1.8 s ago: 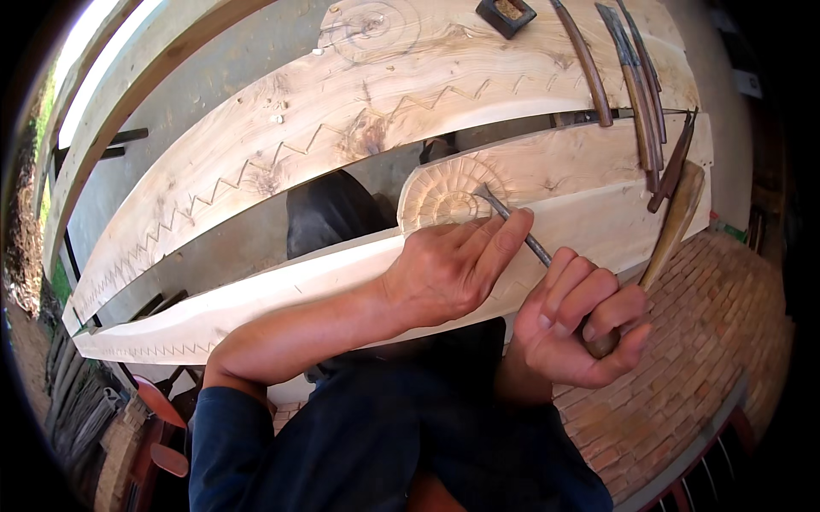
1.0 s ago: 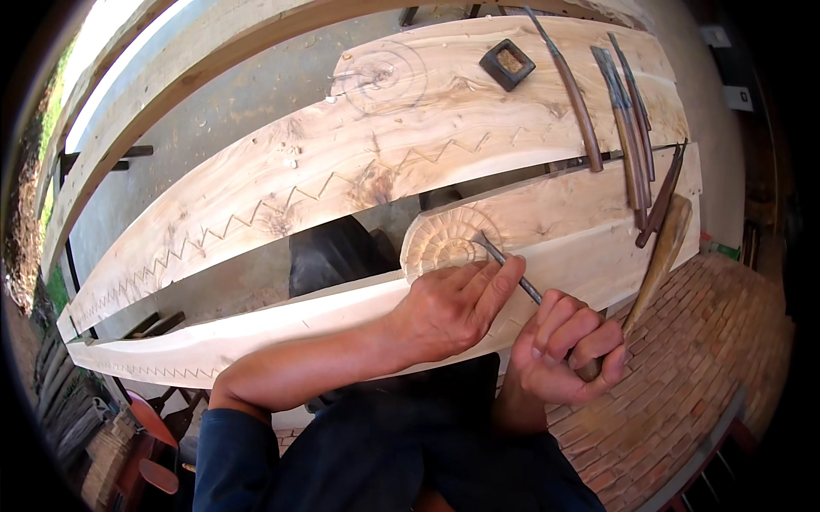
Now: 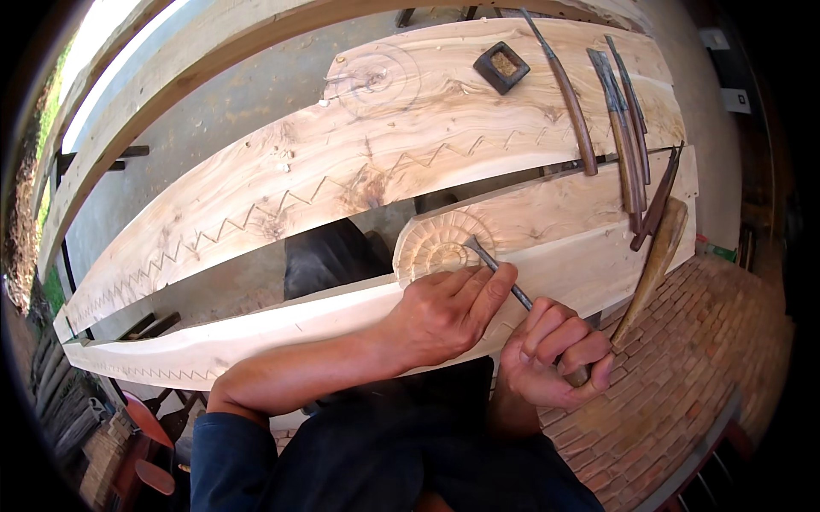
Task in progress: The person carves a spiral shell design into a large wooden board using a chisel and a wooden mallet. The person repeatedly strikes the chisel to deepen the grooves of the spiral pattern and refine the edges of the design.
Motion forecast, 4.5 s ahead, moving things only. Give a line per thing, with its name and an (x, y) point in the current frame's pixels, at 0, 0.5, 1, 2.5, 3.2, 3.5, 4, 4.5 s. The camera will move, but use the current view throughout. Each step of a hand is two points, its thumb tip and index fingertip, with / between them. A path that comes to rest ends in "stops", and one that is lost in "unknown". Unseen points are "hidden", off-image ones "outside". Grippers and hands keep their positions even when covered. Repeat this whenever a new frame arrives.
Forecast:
steel carving chisel with wooden handle: (524, 300) (525, 298) (523, 307) (528, 284) (524, 281) (523, 281) (522, 281) (520, 307)
left hand: (483, 296)/(511, 262) (484, 292)/(510, 262) (485, 295)/(516, 262) (476, 288)/(512, 246) (477, 290)/(505, 242) (477, 289)/(502, 243) (472, 282)/(502, 245) (474, 295)/(506, 258)
right hand: (620, 357)/(563, 369) (624, 357)/(565, 369) (610, 403)/(555, 390) (635, 336)/(581, 350) (627, 329)/(574, 348) (632, 325)/(576, 352) (628, 329)/(571, 350) (613, 403)/(549, 391)

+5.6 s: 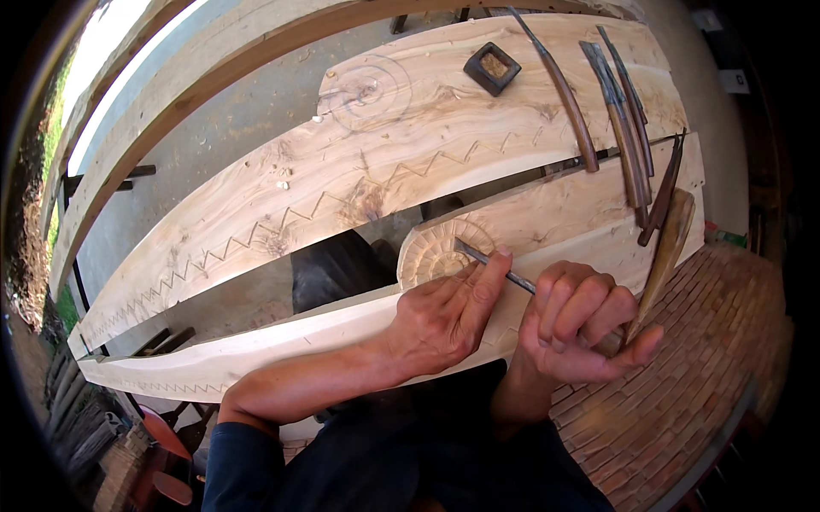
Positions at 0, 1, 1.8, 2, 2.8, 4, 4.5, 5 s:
steel carving chisel with wooden handle: (527, 285) (525, 284) (525, 275) (525, 272) (510, 268) (390, 265) stops
left hand: (480, 295)/(499, 249) (485, 283)/(504, 245) (487, 280)/(503, 238) (488, 279)/(502, 238) (484, 288)/(497, 240) (415, 260)/(422, 242) (408, 267)/(420, 236) (403, 267)/(416, 232)
right hand: (673, 337)/(588, 341) (668, 328)/(585, 338) (657, 298)/(588, 325) (657, 290)/(592, 320) (663, 328)/(571, 319) (236, 335)/(292, 313) (236, 329)/(296, 311) (235, 321)/(292, 304)

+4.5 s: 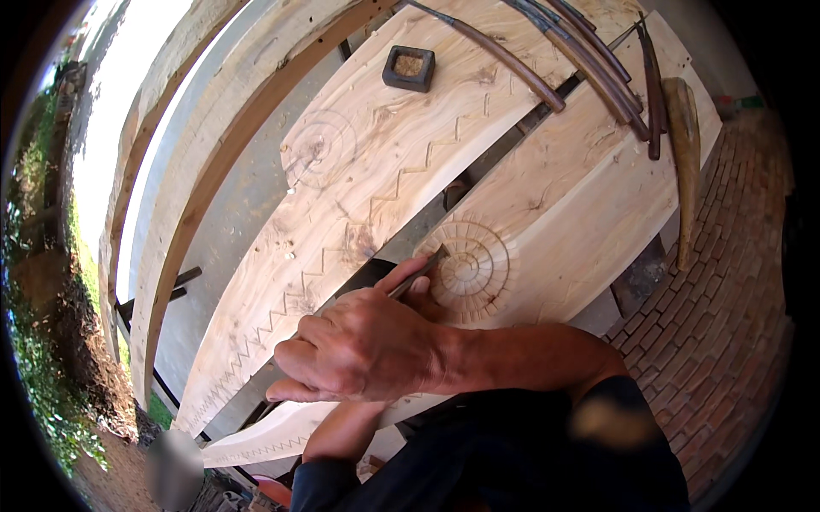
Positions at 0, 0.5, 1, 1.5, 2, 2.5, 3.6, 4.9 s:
right hand: (282, 384)/(324, 356) (282, 378)/(321, 352) (279, 376)/(319, 352) (279, 378)/(314, 350) (276, 377)/(311, 349) (276, 374)/(307, 349) (293, 367)/(332, 353) (273, 375)/(312, 357)

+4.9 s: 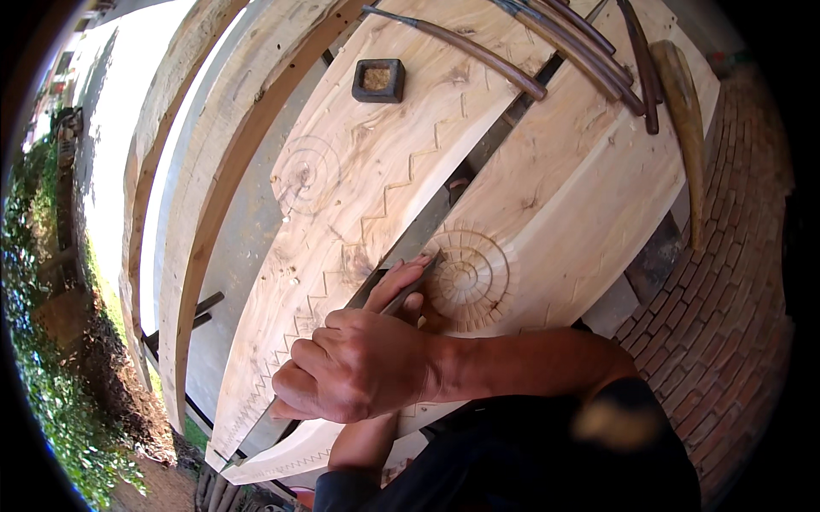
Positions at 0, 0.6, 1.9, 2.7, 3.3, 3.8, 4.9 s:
steel carving chisel with wooden handle: (392, 306) (397, 297) (399, 289) (396, 282) (407, 284) (533, 305) (517, 290)
left hand: (419, 292)/(418, 264) (430, 290)/(426, 257) (430, 281)/(431, 260) (423, 274)/(425, 252) (429, 280)/(436, 257) (509, 297)/(512, 262) (502, 287)/(494, 251)
right hand: (286, 397)/(320, 378) (297, 380)/(314, 359) (292, 359)/(316, 350) (281, 348)/(300, 333) (285, 367)/(313, 348) (641, 399)/(589, 379) (620, 381)/(575, 364)

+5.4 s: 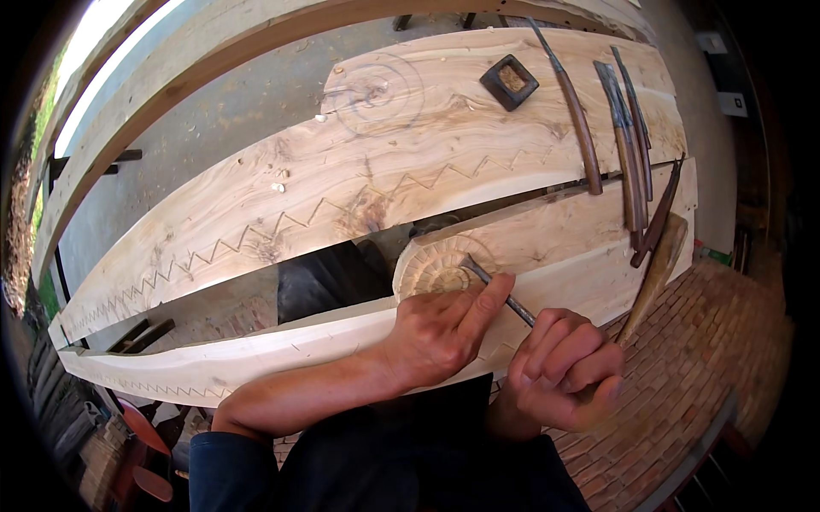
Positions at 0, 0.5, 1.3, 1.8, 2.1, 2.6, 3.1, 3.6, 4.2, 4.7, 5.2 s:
steel carving chisel with wooden handle: (524, 314) (519, 315) (520, 313) (502, 325) (507, 358) (500, 340) (494, 343) (501, 343) (502, 348) stops
left hand: (477, 310)/(504, 269) (478, 308)/(502, 274) (482, 305)/(504, 277) (471, 321)/(493, 287) (486, 338)/(512, 318) (485, 330)/(496, 297) (477, 329)/(493, 300) (474, 328)/(498, 300) (478, 332)/(503, 306) stops
right hand: (625, 387)/(569, 385) (615, 399)/(559, 386) (624, 380)/(570, 381) (583, 441)/(540, 409) (496, 487)/(509, 444) (493, 454)/(500, 418) (490, 460)/(492, 423) (508, 463)/(503, 417) (506, 464)/(499, 421) (513, 469)/(505, 425) (521, 469)/(508, 423)

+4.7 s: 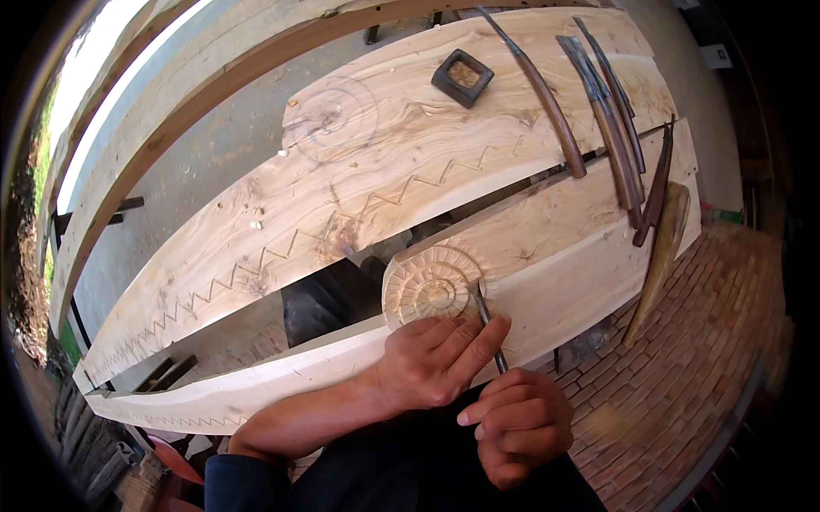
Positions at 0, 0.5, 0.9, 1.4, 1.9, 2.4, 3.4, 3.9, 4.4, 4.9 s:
steel carving chisel with wooden handle: (501, 362) (500, 357) (498, 356) (495, 355) (534, 376) (552, 362) (518, 403) (520, 276) (512, 275) (509, 273)
left hand: (472, 340)/(503, 315) (476, 338)/(498, 311) (474, 335)/(499, 308) (474, 340)/(494, 306) (487, 363)/(510, 339) (480, 379)/(497, 363) (467, 369)/(482, 362) (518, 352)/(468, 266) (523, 363)/(474, 259) (523, 364)/(469, 256)
right hand: (506, 482)/(501, 436) (516, 481)/(505, 433) (490, 470)/(499, 431) (517, 490)/(500, 433) (548, 511)/(544, 457) (628, 465)/(590, 425) (633, 484)/(567, 438) (692, 256)/(609, 288) (679, 254)/(596, 289) (675, 251)/(592, 285)

